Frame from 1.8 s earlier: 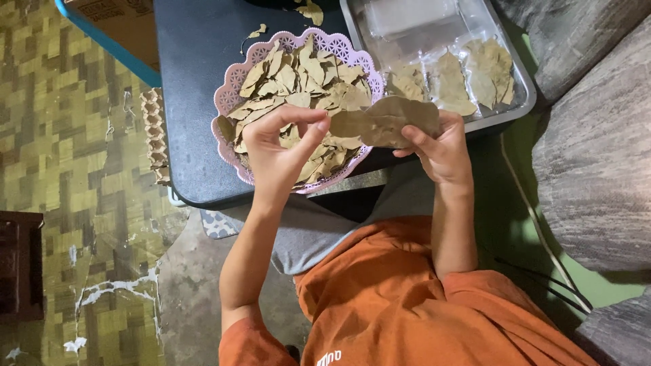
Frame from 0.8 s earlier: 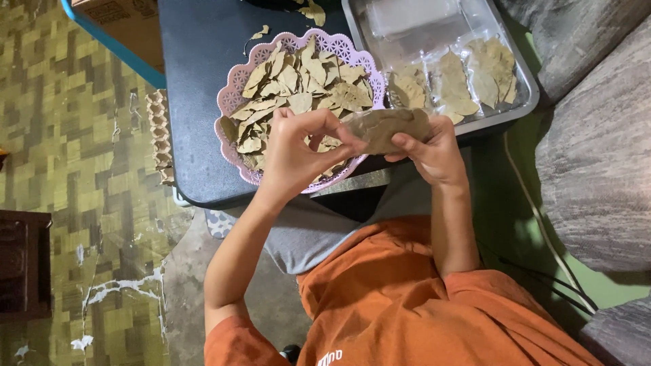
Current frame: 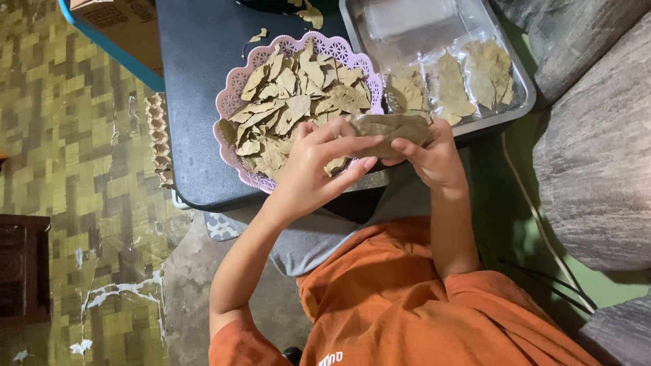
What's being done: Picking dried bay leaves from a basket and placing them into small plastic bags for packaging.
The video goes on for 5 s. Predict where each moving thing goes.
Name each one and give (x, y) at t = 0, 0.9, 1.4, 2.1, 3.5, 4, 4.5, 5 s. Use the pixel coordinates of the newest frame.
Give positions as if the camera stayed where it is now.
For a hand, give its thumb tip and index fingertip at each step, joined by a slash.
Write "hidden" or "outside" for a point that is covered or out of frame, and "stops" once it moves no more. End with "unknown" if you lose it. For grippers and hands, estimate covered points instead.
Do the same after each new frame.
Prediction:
clear plastic bag filled with bay leaves: (387, 135) (384, 136) (395, 126) (429, 109) (419, 112) (417, 113) (416, 113) (412, 117)
dried bay leaf: hidden hidden hidden (309, 148) (309, 148) (309, 148) (314, 146) (298, 128)
left hand: (373, 163)/(379, 141) (361, 156)/(368, 147) (348, 154)/(347, 137) (305, 138)/(307, 128) (288, 159)/(285, 155) (291, 159)/(286, 157) (296, 161)/(294, 157) (281, 146)/(284, 140)
right hand: (391, 141)/(385, 136) (387, 137)/(381, 132) (406, 130)/(400, 121) (443, 107)/(443, 110) (432, 114)/(425, 117) (430, 113)/(424, 116) (428, 115)/(423, 118) (419, 119)/(418, 122)

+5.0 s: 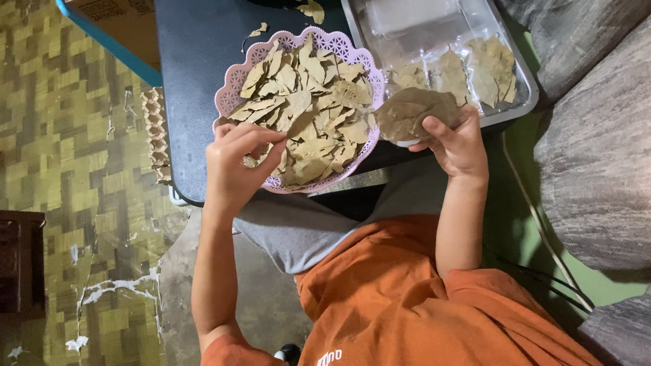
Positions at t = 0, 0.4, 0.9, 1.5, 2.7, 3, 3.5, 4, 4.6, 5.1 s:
clear plastic bag filled with bay leaves: (415, 114) (409, 120) (410, 120) (399, 129) (392, 132) (391, 131) (399, 125) (424, 111) (417, 115) (414, 116)
dried bay leaf: (300, 124) (336, 124) (326, 124) (356, 140) (377, 145) (377, 144) hidden hidden hidden hidden
dried bay leaf: hidden hidden hidden hidden hidden hidden hidden (317, 150) (314, 147) (314, 113)
left hand: (282, 142)/(286, 136) (306, 138)/(315, 131) (294, 138)/(303, 129) (324, 145)/(330, 133) (346, 152)/(350, 146) (346, 153)/(349, 139) (333, 146)/(337, 134) (294, 154)/(302, 146) (305, 159)/(309, 142) (294, 127)/(299, 122)
right hand: (423, 116)/(421, 120) (419, 124)/(418, 125) (419, 122)/(419, 127) (404, 134)/(402, 133) (394, 135)/(397, 138) (396, 134)/(399, 138) (407, 129)/(407, 129) (433, 114)/(430, 119) (428, 118)/(427, 124) (425, 119)/(425, 124)

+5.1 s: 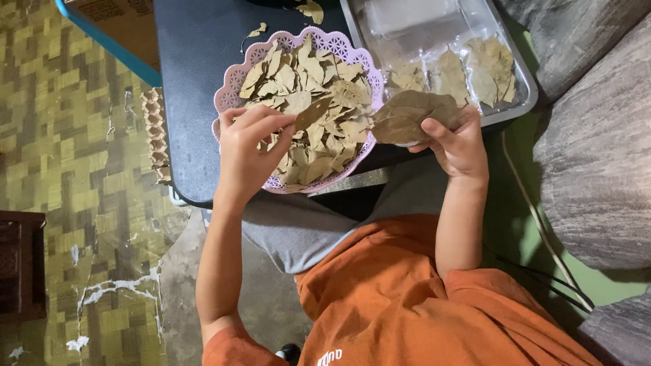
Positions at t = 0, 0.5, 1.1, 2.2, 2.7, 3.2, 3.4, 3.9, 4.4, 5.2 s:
clear plastic bag filled with bay leaves: (413, 116) (411, 119) (390, 131) (391, 131) (384, 134) (387, 132) (388, 131) (397, 128) (416, 107) (475, 67)
dried bay leaf: (312, 113) (324, 125) (341, 128) (349, 125) (365, 126) hidden hidden hidden hidden hidden
left hand: (293, 127)/(297, 122) (292, 131)/(297, 119) (309, 132)/(312, 121) (317, 124)/(315, 124) (337, 130)/(329, 125) (340, 123)/(329, 106) (338, 128)/(339, 117) (351, 140)/(349, 128) (362, 106)/(366, 105) (444, 36)/(441, 39)
right hand: (424, 119)/(424, 124) (421, 122)/(418, 127) (396, 134)/(398, 136) (394, 134)/(391, 133) (393, 138)/(388, 137) (393, 135)/(389, 129) (395, 132)/(391, 128) (397, 128)/(393, 126) (455, 117)/(453, 105) (530, 88)/(531, 69)

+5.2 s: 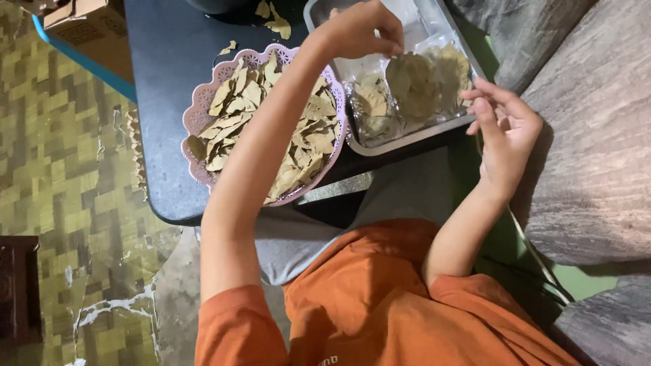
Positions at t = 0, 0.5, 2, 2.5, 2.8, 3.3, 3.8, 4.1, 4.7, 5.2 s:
empty clear plastic bag: hidden hidden hidden hidden hidden (383, 84) (353, 183) (345, 206) (331, 196) (333, 197)
left hand: (399, 51)/(397, 53) (405, 63)/(401, 61) (346, 36)/(350, 23) unknown
right hand: (478, 99)/(479, 79) (469, 88)/(468, 67) (458, 93)/(445, 85) (446, 95)/(434, 86) (432, 95)/(421, 85) (391, 112)/(380, 113) (370, 160)/(353, 155) (346, 180)/(332, 178) (327, 193)/(323, 186) (327, 201)/(319, 199)

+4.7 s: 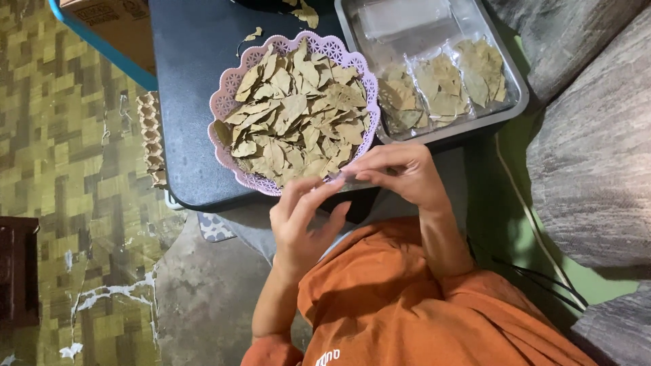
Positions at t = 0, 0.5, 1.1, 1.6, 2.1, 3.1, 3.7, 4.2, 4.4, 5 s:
empty clear plastic bag: (356, 181) (358, 182) (345, 193) (363, 213) (367, 203) (380, 172) (387, 164) (389, 163) (385, 170) (386, 171)
left hand: (345, 197)/(341, 181) (346, 194)/(346, 192) (362, 213)/(354, 206) (360, 233)/(362, 219) (358, 230)/(362, 216) (364, 222)/(378, 195) (368, 221)/(378, 183) (362, 211)/(382, 185) (364, 220)/(385, 196) (369, 216)/(386, 190)
right hand: (352, 178)/(348, 171) (352, 186)/(344, 183) (340, 202)/(327, 193) (367, 252)/(336, 206) (358, 225)/(346, 211) (415, 173)/(378, 104) (387, 178)/(370, 159) (391, 174)/(380, 146) (395, 188)/(373, 155) (389, 195)/(365, 162)

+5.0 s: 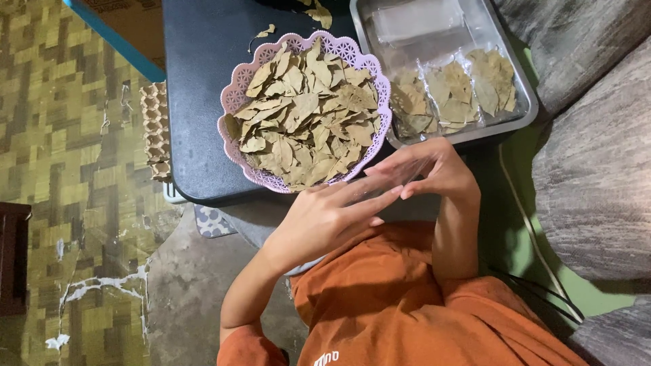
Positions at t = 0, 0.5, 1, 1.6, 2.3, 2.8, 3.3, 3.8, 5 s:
empty clear plastic bag: (399, 175) (401, 166) (459, 140) (460, 134) (457, 135) (456, 137) (455, 135) (442, 132) (418, 142)
broad dried bay leaf: hidden hidden hidden hidden hidden hidden (317, 116) (333, 136) (401, 145)
left hand: (382, 219)/(400, 194) (344, 214)/(353, 189) (315, 112)/(314, 111) (314, 90)/(307, 90) (279, 97)/(273, 74) (327, 104)/(321, 101) (305, 113)/(310, 82) (306, 129)/(308, 122) (384, 172)/(387, 144)
right hand: (400, 199)/(377, 165) (423, 174)/(407, 145) (481, 147)/(458, 120) (477, 145)/(453, 115) (474, 145)/(450, 116) (474, 145)/(450, 116) (471, 139)/(449, 112) (456, 138)/(438, 115) (429, 140)/(415, 122)

